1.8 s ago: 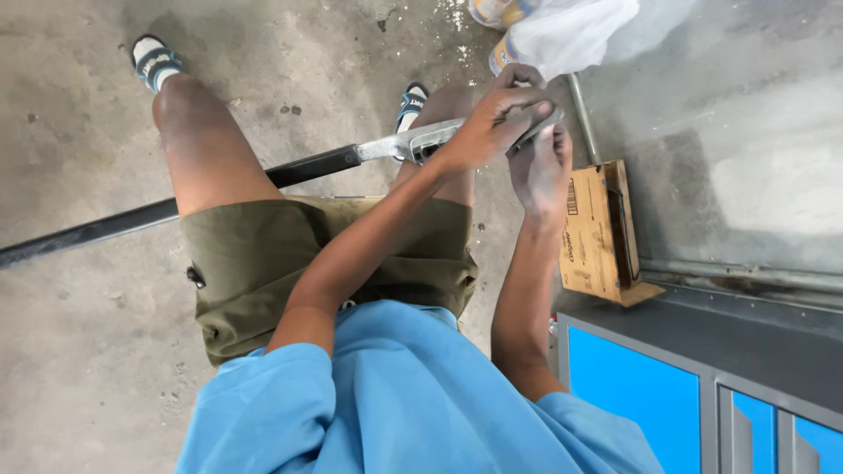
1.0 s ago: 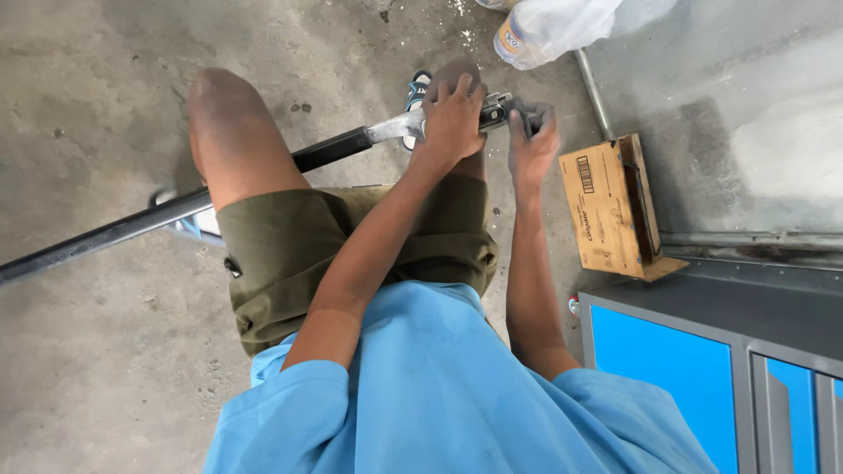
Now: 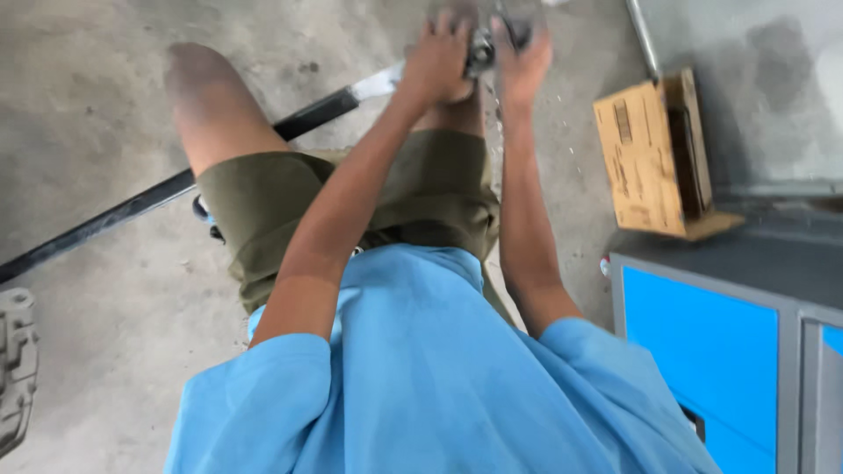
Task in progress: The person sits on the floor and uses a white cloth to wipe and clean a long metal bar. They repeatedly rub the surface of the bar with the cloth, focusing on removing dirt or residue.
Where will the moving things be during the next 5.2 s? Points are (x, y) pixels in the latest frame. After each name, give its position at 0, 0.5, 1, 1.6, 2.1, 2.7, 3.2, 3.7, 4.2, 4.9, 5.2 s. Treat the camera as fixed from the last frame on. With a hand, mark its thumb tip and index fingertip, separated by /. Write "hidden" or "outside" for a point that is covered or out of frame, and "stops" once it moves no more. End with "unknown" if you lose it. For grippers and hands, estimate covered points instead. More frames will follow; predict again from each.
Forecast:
small gray sanding cloth: (515, 32) (516, 19) (529, 36) (536, 33) (539, 16) (538, 51) (539, 58) (546, 12) (441, 28) outside (406, 40)
left hand: (469, 84)/(471, 16) (472, 72)/(473, 9) (482, 65)/outside (485, 77)/(485, 11) (484, 78)/(490, 14) (481, 60)/outside (491, 76)/(489, 3) (417, 116)/(406, 46) (410, 95)/(386, 73) (409, 92)/(370, 80) (393, 107)/(367, 90)
right hand: (490, 9)/(504, 30) (494, 4)/(515, 15) (511, 11)/(524, 21) (519, 8)/(533, 22) outside/(537, 10) (516, 10)/(536, 26) (516, 30)/(524, 56) (529, 10)/(535, 3) (435, 62)/(439, 37) (490, 18)/outside (413, 70)/(410, 48)

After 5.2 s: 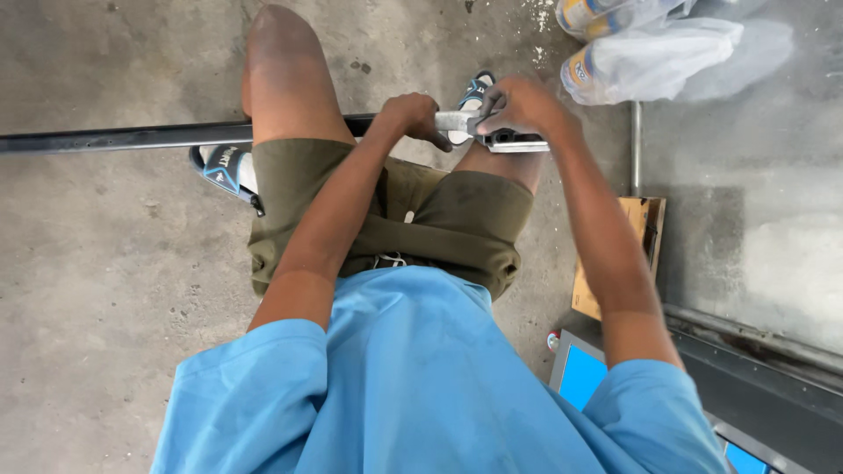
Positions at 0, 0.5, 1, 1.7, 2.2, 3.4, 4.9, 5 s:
long black bar with silver end (roof rail): (358, 125) (372, 119) (386, 117) (386, 119) (380, 121) (375, 76) (452, 91) (453, 89)
small gray sanding cloth: (486, 108) (481, 119) (516, 107) (536, 97) (599, 90) (619, 79) (622, 115) (631, 109)
left hand: (451, 153)/(430, 128) (445, 137)/(428, 132) (451, 136)/(439, 131) (461, 134)/(447, 127) (469, 149)/(453, 137) (485, 99)/(470, 74) (442, 115)/(428, 98) (442, 113)/(427, 96)
right hand: (483, 132)/(486, 115) (480, 145)/(479, 125) (525, 127)/(526, 109) (530, 126)/(534, 110) (576, 113)/(586, 94) (584, 98)/(623, 57) (559, 122)/(617, 96) (565, 112)/(634, 100)

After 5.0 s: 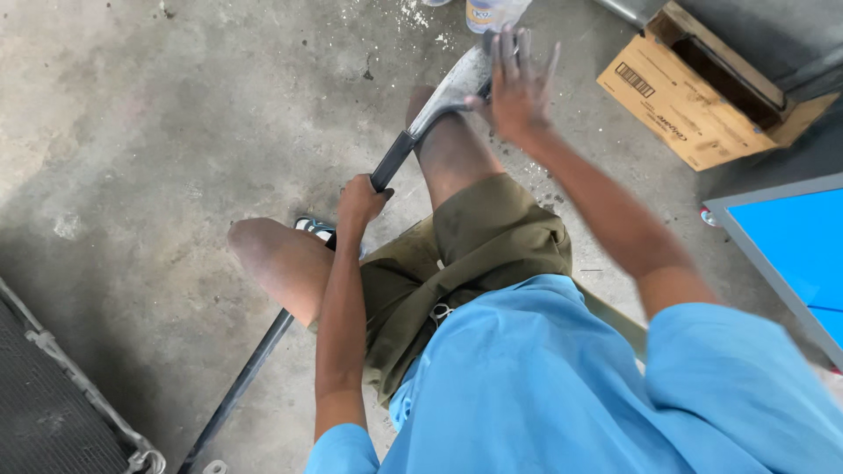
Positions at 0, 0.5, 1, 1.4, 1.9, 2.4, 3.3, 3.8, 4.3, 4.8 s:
small gray sanding cloth: (502, 45) (464, 82) (498, 46) (509, 41) (466, 80) (523, 32) (466, 74) (504, 45) (481, 81) (510, 31)
right hand: (461, 103)/(497, 37) (455, 130)/(464, 63) (456, 109)/(472, 47) (462, 95)/(475, 38) (463, 117)/(469, 57) (461, 93)/(495, 32) (463, 111)/(465, 59) (458, 114)/(484, 49) (458, 123)/(476, 52) (470, 92)/(502, 32)

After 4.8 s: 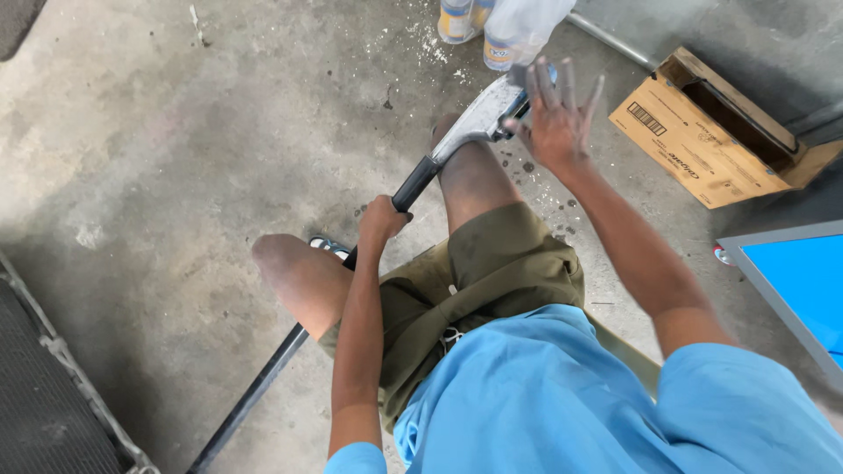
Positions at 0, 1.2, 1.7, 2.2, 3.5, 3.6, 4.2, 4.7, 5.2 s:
long black bar with silver end (roof rail): (408, 192) (356, 259) (361, 246) (413, 176) (413, 187) (412, 185) (412, 189) stops
small gray sanding cloth: (529, 75) (507, 108) (488, 89) hidden hidden hidden hidden (485, 99) hidden
left hand: (412, 216)/(395, 211) (414, 218)/(403, 217) (416, 208)/(409, 209) (404, 197)/(394, 196) (419, 214)/(408, 216) stops
right hand: (490, 128)/(521, 76) (497, 140)/(496, 107) (481, 112)/(481, 88) (476, 96)/(493, 73) (474, 93)/(500, 89) (471, 114)/(485, 98) (464, 119)/(484, 96) (476, 133)/(473, 101) (471, 109)/(490, 90)

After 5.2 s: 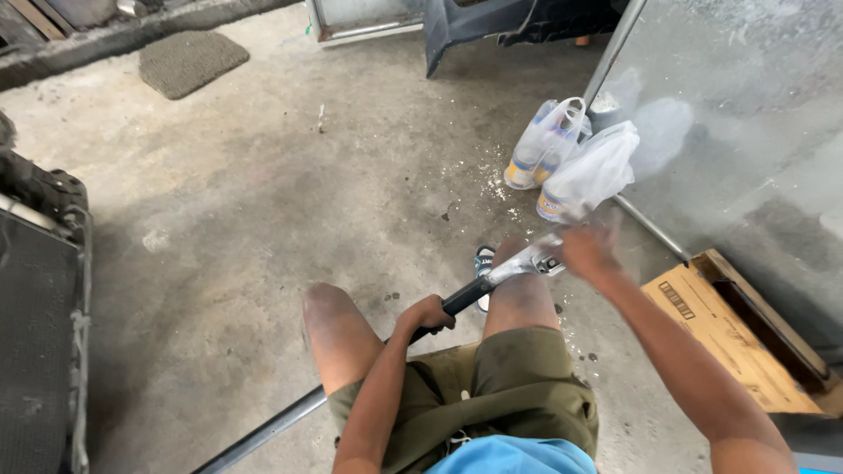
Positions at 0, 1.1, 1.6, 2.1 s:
small gray sanding cloth: hidden (541, 252) (526, 272) (524, 268)
right hand: (530, 251)/(548, 242) (523, 277)/(531, 249) (515, 300)/(514, 276) (505, 304)/(515, 262)

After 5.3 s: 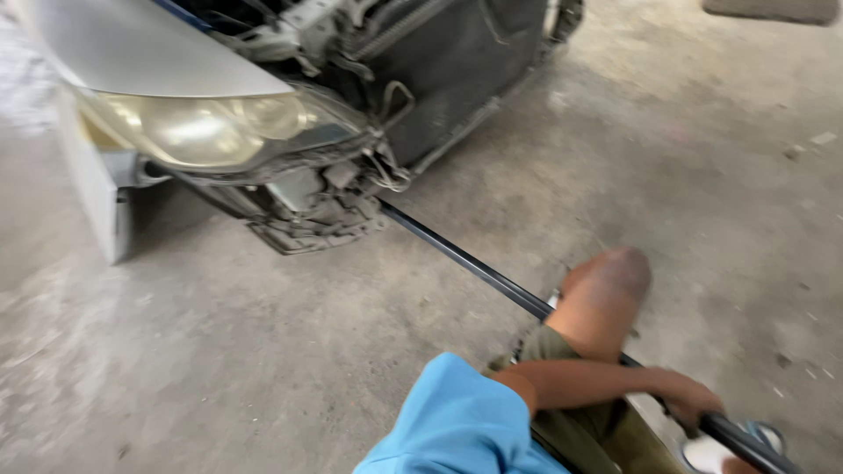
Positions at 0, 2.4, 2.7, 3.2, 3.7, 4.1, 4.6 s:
long black bar with silver end (roof rail): (527, 300) (527, 310) (535, 312) (619, 370) stops
left hand: (703, 456)/(715, 447) (690, 439)/(716, 431) (682, 437)/(711, 432) (675, 433)/(692, 428) (679, 430)/(699, 426) stops

